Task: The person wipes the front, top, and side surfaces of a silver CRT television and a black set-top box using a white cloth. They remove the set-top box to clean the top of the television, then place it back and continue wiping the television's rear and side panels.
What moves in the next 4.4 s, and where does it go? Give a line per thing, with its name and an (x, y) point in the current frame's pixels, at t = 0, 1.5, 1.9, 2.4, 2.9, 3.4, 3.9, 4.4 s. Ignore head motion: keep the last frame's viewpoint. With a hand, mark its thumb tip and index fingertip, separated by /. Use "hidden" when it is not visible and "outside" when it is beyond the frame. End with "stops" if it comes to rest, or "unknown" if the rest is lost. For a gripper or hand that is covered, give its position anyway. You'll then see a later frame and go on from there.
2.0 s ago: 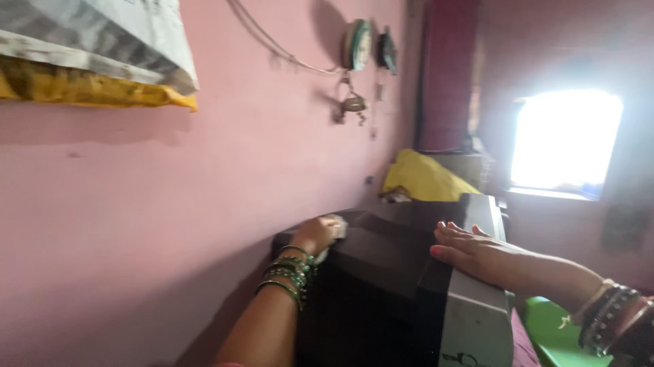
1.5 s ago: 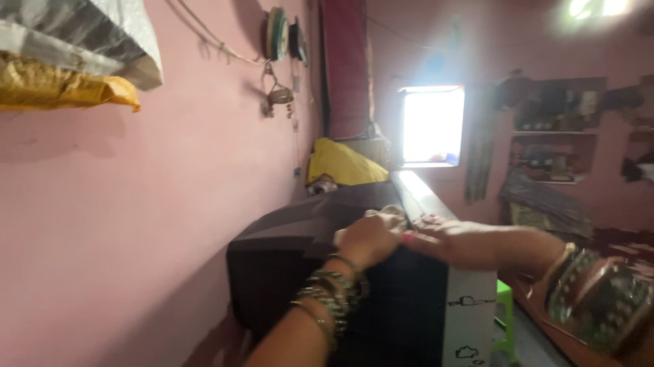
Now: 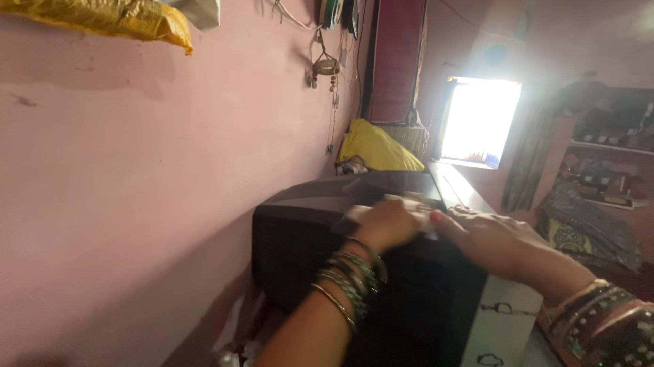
white cloth: (401, 209) (320, 189) (392, 218) (371, 255) (346, 239) (333, 323) (383, 290) (398, 261)
left hand: (415, 216)/(412, 215) (333, 203)/(329, 205) (428, 223)/(429, 210) (413, 277)/(389, 254) (371, 259)/(359, 230) (358, 302)/(343, 294) (400, 285)/(379, 275) (415, 290)/(403, 271)
right hand: (440, 214)/(446, 214) (455, 198)/(471, 206) (442, 213)/(461, 211) (431, 222)/(446, 199) (416, 250)/(450, 197) (417, 267)/(455, 206) (420, 256)/(459, 206) (420, 253)/(452, 210)

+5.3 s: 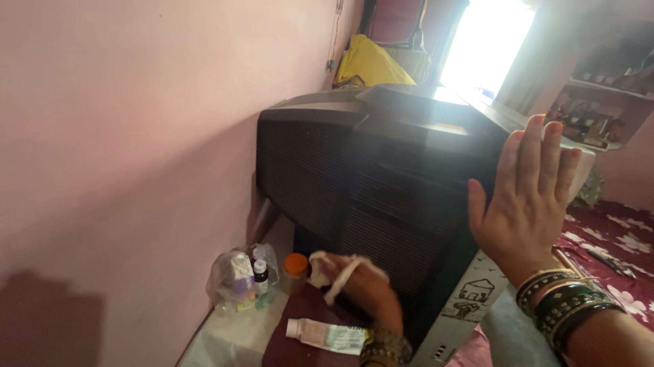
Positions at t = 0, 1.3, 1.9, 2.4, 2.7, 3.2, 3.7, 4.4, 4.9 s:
white cloth: (338, 271) (389, 164) (447, 243) (418, 264) (397, 201) (416, 168) (381, 166) (421, 193) (370, 230)
left hand: (391, 185)/(358, 170) (413, 172)/(406, 176) (447, 243)/(449, 220) (413, 225)/(424, 231) (357, 166)/(365, 164) (428, 170)/(404, 141) (437, 184)/(413, 153) (454, 214)/(437, 176) (378, 217)/(349, 214)
right hand: (472, 180)/(518, 130) (463, 176)/(507, 123) (453, 245)/(460, 183) (450, 222)/(449, 203) (459, 190)/(452, 194) (547, 176)/(556, 134) (522, 170)/(548, 128) (489, 172)/(527, 128) (472, 176)/(497, 137)

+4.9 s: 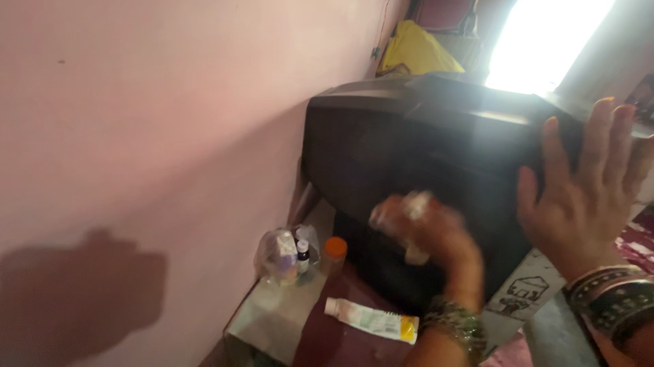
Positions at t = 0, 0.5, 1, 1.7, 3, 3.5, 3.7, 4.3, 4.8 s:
white cloth: (412, 219) (407, 271) (396, 249) (427, 195) (405, 144) (373, 129) (342, 189) (335, 200) (313, 167)
left hand: (421, 207)/(392, 203) (436, 238)/(410, 229) (423, 238)/(400, 220) (476, 205)/(448, 186) (411, 161)/(393, 145) (391, 132)/(371, 118) (358, 169)/(344, 158) (348, 169)/(331, 166) (328, 168)/(321, 155)
right hand: (525, 171)/(555, 133) (537, 169)/(550, 139) (539, 172)/(550, 139) (540, 167)/(552, 137) (442, 155)/(461, 103) (417, 155)/(439, 105) (414, 155)/(437, 106) (418, 155)/(434, 112) (425, 159)/(443, 116)

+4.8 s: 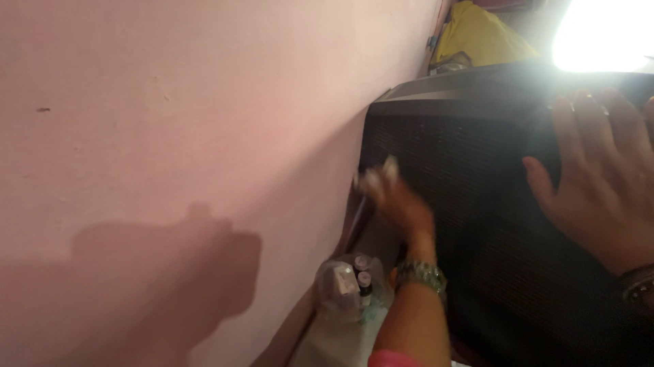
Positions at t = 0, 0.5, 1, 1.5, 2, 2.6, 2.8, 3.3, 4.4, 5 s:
white cloth: (378, 175) (390, 127) (423, 119) (477, 104) (450, 163) (452, 142) (424, 175) (447, 126) (425, 108) (437, 106)
left hand: (397, 176)/(386, 162) (402, 140)/(391, 121) (442, 149)/(425, 113) (481, 139)/(458, 114) (458, 174)/(442, 165) (467, 149)/(437, 134) (427, 178)/(408, 161) (468, 149)/(458, 111) (425, 131)/(420, 109) (440, 132)/(429, 97)
right hand: (536, 164)/(571, 109) (535, 159)/(572, 108) (517, 160)/(557, 104) (520, 155)/(554, 101) (516, 161)/(549, 102) (518, 162)/(554, 99) (519, 163)/(556, 100) (523, 165)/(558, 101) stops

